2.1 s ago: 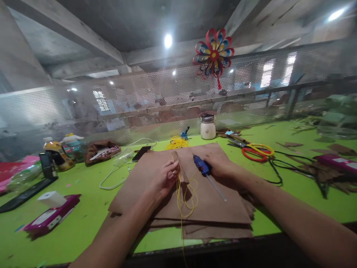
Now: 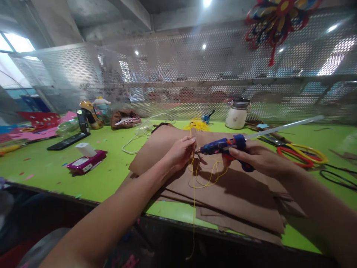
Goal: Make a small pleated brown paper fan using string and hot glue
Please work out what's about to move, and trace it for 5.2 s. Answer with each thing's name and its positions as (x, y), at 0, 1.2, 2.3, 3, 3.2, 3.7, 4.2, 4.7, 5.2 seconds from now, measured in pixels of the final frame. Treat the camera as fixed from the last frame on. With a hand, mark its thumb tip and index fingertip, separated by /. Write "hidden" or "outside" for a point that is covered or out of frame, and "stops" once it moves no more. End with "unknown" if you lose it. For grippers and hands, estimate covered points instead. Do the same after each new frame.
left hand: (197, 140)/(196, 142) (202, 146)/(200, 145) stops
right hand: (230, 152)/(228, 165) (230, 151)/(235, 165) (229, 152)/(236, 166) (231, 152)/(237, 168) (230, 149)/(236, 165) (230, 155)/(235, 170) (229, 157)/(236, 172) (226, 156)/(234, 170) (228, 149)/(233, 165)

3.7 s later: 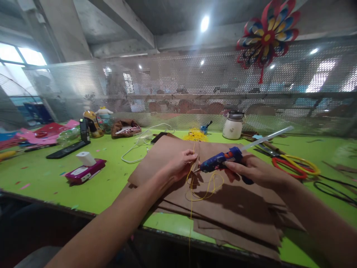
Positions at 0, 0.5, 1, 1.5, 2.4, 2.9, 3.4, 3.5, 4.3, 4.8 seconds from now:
blue hot glue gun: (222, 159) (220, 162) (220, 161) (222, 155) (238, 143) (222, 148) (230, 153) stops
pleated brown paper strip: (196, 158) (196, 160) (196, 159) (196, 158) (195, 160) (201, 165) (202, 165) (200, 164) (198, 154) (200, 157)
thin yellow string: (199, 190) (199, 190) (198, 190) (198, 190) (199, 188) (202, 192) (203, 191) (207, 191) (202, 192) (202, 192)
left hand: (200, 157)/(197, 156) (200, 157)/(197, 157) (200, 158)/(198, 158) (199, 157)/(197, 157) (197, 158)/(195, 156) (202, 161)/(200, 159) (202, 169)/(208, 162) (200, 165)/(205, 160) (199, 153)/(198, 151) (200, 152)/(198, 149)
right hand: (226, 165)/(231, 181) (225, 168)/(232, 183) (222, 166)/(231, 181) (224, 160)/(230, 176) (232, 149)/(233, 150) (220, 153)/(215, 153) unknown

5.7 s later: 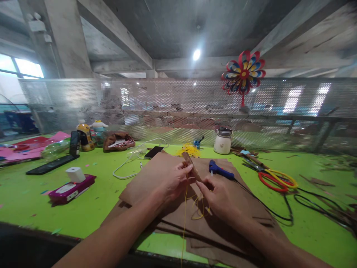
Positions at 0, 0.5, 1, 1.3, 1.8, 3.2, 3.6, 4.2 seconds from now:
pleated brown paper strip: (195, 174) (196, 176) (196, 174) (193, 172) (192, 172) (191, 166) (199, 173) (203, 179)
thin yellow string: (196, 208) (196, 207) (195, 210) (194, 206) (192, 205) (184, 218) (187, 223) (188, 223)
left hand: (194, 167)/(193, 166) (196, 170)/(197, 171) (198, 170)/(197, 173) (192, 167)/(192, 169) (190, 164)/(191, 165) (191, 165)/(194, 171) (197, 172)/(202, 179) (200, 175)/(210, 187)
right hand: (198, 183)/(201, 191) (197, 184)/(195, 188) (199, 180)/(195, 189) (198, 182)/(197, 192) (196, 185)/(192, 188) (205, 217)/(214, 230) (213, 164)/(208, 164) (205, 172)/(202, 179)

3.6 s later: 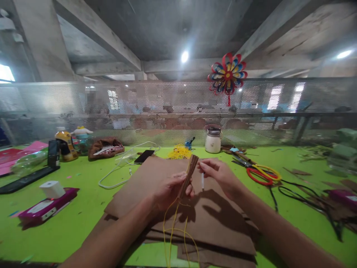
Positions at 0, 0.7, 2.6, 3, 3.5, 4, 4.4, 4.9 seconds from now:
pleated brown paper strip: (188, 176) (192, 183) (188, 185) (177, 177) (165, 169) (184, 186) (182, 187) (184, 193)
thin yellow string: (177, 231) (178, 232) (181, 244) (181, 243) (175, 229) (176, 235) stops
left hand: (186, 176)/(191, 183) (189, 179)/(199, 190) (193, 183)/(195, 177) (183, 171)/(186, 172) (168, 162)/(173, 165) (192, 186)/(193, 185) (192, 181)/(193, 189) (196, 196)/(192, 205)
right hand: (201, 166)/(197, 166) (194, 176)/(191, 182) (195, 175)/(200, 186) (201, 170)/(201, 174) (234, 184)/(220, 192) unknown

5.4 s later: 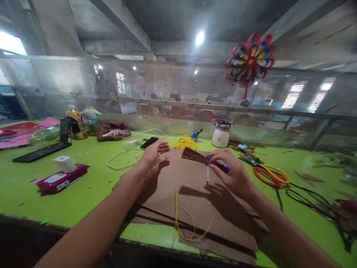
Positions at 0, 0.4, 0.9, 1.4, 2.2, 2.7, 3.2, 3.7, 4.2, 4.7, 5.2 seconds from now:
pleated brown paper strip: (200, 159) (204, 155) (217, 133) (216, 125) (191, 144) (188, 143) (174, 137) (173, 136) (173, 142) (172, 144) (176, 147)
thin yellow string: (184, 220) (181, 218) (186, 162) (234, 208) (218, 204) (216, 197) (217, 196) (210, 201) (201, 194) (200, 196) (202, 194)
left hand: (166, 139)/(170, 146) (192, 161)/(195, 146) (151, 163)/(154, 165) unknown
right hand: (212, 167)/(211, 165) (216, 161)/(214, 159) (229, 142)/(230, 139) (224, 136)/(226, 134) (209, 151)/(205, 149) (204, 158)/(198, 157) unknown

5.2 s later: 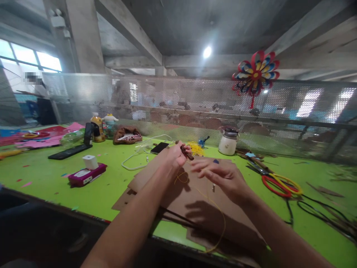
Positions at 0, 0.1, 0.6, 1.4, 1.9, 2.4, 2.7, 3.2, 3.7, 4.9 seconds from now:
pleated brown paper strip: (185, 151) (185, 153) (178, 150) (187, 151) (188, 151) (183, 150) (185, 153) (184, 153) (187, 158) hidden
thin yellow string: (209, 197) (208, 196) (201, 185) (215, 210) (212, 205) (212, 202) (211, 204) (209, 206) (212, 209) (191, 185)
left hand: (182, 143)/(181, 144) (183, 144)/(182, 146) (176, 145)/(173, 145) (182, 141)/(184, 142) (183, 142)/(186, 143) (183, 143)/(181, 145) (185, 145)/(181, 147) (186, 146)/(182, 147) (184, 145)/(186, 147) unknown
right hand: (206, 174)/(200, 182) (204, 170)/(200, 181) (203, 180)/(202, 192) (189, 177)/(190, 176) (194, 172)/(192, 176) (197, 174)/(197, 183) (197, 178)/(197, 187) (196, 179)/(197, 189) (192, 179)/(189, 190) (187, 197)/(188, 214)

